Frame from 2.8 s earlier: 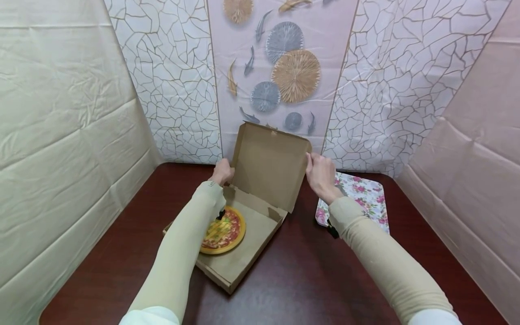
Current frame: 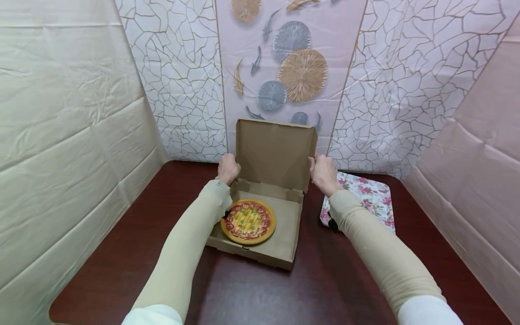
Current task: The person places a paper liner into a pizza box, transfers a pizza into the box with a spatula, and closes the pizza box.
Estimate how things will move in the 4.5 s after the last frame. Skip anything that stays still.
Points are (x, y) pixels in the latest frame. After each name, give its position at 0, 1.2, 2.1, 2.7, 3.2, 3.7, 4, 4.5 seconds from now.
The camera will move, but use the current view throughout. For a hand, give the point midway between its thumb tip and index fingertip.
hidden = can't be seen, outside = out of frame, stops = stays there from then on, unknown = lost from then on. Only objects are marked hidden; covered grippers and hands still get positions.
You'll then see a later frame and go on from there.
right hand: (316, 161) (317, 160) (318, 175) (318, 174) (318, 172) (319, 170) (318, 172) (318, 176)

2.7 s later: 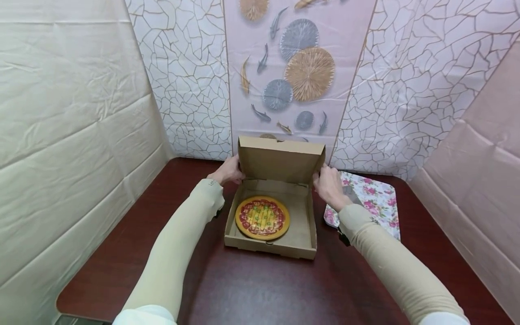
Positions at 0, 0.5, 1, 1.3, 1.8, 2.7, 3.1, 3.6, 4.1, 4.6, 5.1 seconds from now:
right hand: (323, 174) (323, 172) (324, 170) (323, 172) (323, 176) (327, 173) (324, 167) (322, 179) (320, 184) stops

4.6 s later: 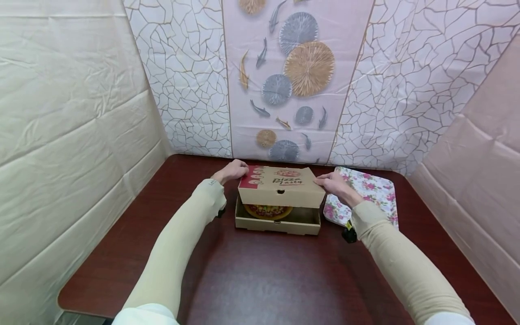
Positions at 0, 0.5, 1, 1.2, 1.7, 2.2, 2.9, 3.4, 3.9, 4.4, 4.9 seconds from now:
left hand: (254, 170) (257, 171) (257, 172) (258, 172) (259, 174) (268, 180) (267, 190) stops
right hand: (318, 180) (318, 179) (318, 179) (318, 179) (317, 179) (313, 181) (311, 191) (312, 193) (312, 195) (311, 197) (310, 204)

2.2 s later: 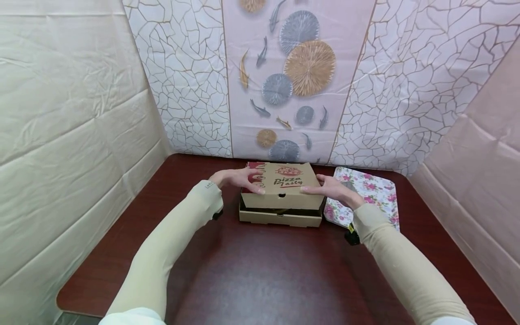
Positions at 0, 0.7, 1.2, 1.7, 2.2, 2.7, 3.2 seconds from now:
left hand: (268, 181) (267, 190) stops
right hand: (314, 181) (311, 192) (313, 194) (312, 196) (311, 198) (310, 204) (312, 207)

